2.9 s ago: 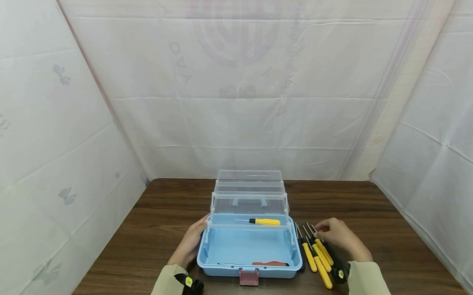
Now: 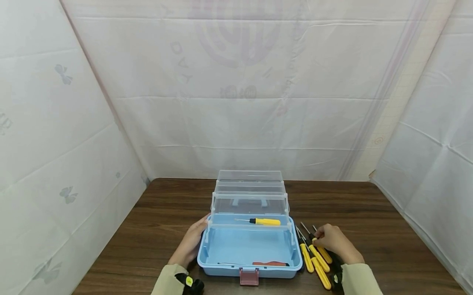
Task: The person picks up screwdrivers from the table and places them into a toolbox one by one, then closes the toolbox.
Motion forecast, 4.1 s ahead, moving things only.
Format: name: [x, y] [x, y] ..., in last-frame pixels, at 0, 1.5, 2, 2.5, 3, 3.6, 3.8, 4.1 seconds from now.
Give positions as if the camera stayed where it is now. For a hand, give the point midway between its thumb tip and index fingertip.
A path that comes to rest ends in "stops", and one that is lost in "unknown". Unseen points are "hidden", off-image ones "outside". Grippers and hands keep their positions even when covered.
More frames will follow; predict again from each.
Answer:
yellow-handled screwdriver: [317, 243] [319, 239] [318, 236] [317, 231] [315, 227] [311, 222] [310, 219] hidden
right hand: [309, 244] [311, 239] [310, 236] [309, 233] [307, 228] [303, 223] [302, 220] unknown

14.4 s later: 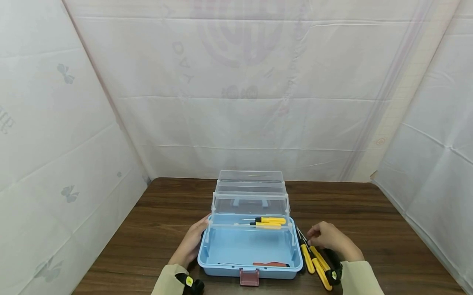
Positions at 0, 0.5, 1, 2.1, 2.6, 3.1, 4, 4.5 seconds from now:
yellow-handled screwdriver: [313, 249] [313, 249] [314, 250] [315, 249] [315, 250] [315, 250] [316, 241] [315, 232]
right hand: [304, 242] [306, 246] [307, 249] [307, 250] [308, 251] [308, 251] [309, 242] [308, 233]

